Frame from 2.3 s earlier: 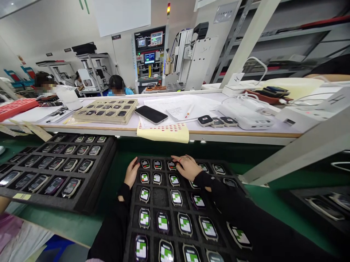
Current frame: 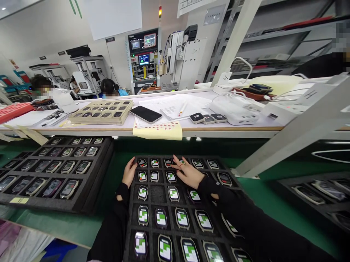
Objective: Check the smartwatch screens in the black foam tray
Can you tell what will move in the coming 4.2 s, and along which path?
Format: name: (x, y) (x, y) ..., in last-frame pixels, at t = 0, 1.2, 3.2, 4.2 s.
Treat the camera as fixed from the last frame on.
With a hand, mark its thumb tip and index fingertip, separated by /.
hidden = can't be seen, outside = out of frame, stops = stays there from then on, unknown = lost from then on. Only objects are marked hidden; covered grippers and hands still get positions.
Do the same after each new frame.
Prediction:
right hand: (177, 170)/(171, 152) (143, 174)/(140, 164) (247, 178)/(240, 169) (257, 181)/(235, 176)

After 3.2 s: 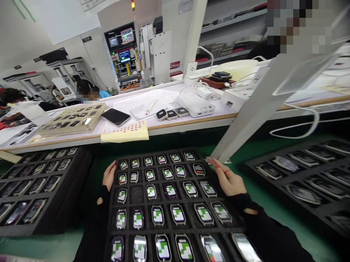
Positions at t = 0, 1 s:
right hand: (216, 167)/(211, 159) (221, 169)/(205, 167)

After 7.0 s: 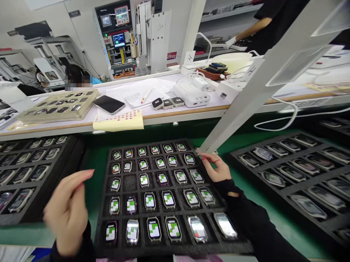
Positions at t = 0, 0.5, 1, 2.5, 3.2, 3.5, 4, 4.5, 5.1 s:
black foam tray of smartwatches: (153, 179) (154, 180) (154, 180) (153, 178) (146, 169) stops
purple smartwatch: (111, 231) (111, 231) (111, 231) (111, 231) (111, 231) (111, 231) (105, 215) (104, 215) (123, 179)
silver smartwatch: (225, 225) (225, 225) (225, 225) (225, 225) (225, 225) (225, 225) (198, 213) (200, 214) hidden
left hand: (88, 181)/(91, 170) (106, 171)/(109, 165) (105, 171)/(109, 165) (105, 180)/(106, 172) (103, 166)/(105, 162) (97, 192)/(101, 195) (113, 209)/(109, 197) (110, 213)/(110, 197) (139, 170)/(133, 146)
right hand: (204, 158)/(199, 155) (161, 154)/(155, 142) (159, 158)/(150, 145) (207, 171)/(203, 167) (194, 157)/(191, 155) (212, 186)/(207, 192) (200, 188)/(204, 199) (201, 191)/(202, 199) (172, 164)/(164, 158)

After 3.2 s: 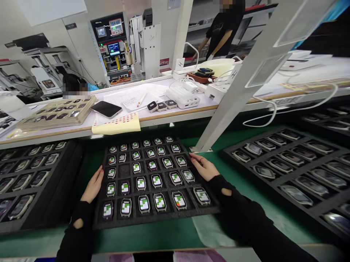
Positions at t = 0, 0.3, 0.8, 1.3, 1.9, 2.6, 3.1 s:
purple smartwatch: (108, 210) (108, 210) (107, 212) (107, 212) (126, 166) (121, 137) (125, 144)
silver smartwatch: (202, 195) (202, 195) (192, 202) (194, 203) (165, 179) (141, 130) (139, 139)
left hand: (103, 169)/(104, 166) (98, 195)/(102, 199) (114, 212)/(110, 201) (111, 215)/(111, 201) (138, 169)/(131, 147) (130, 145)/(130, 135) (132, 146)/(135, 139)
right hand: (191, 157)/(188, 155) (209, 183)/(205, 190) (198, 186)/(202, 197) (199, 189)/(201, 196) (169, 162)/(161, 157) (150, 137)/(145, 134) (146, 143)/(144, 142)

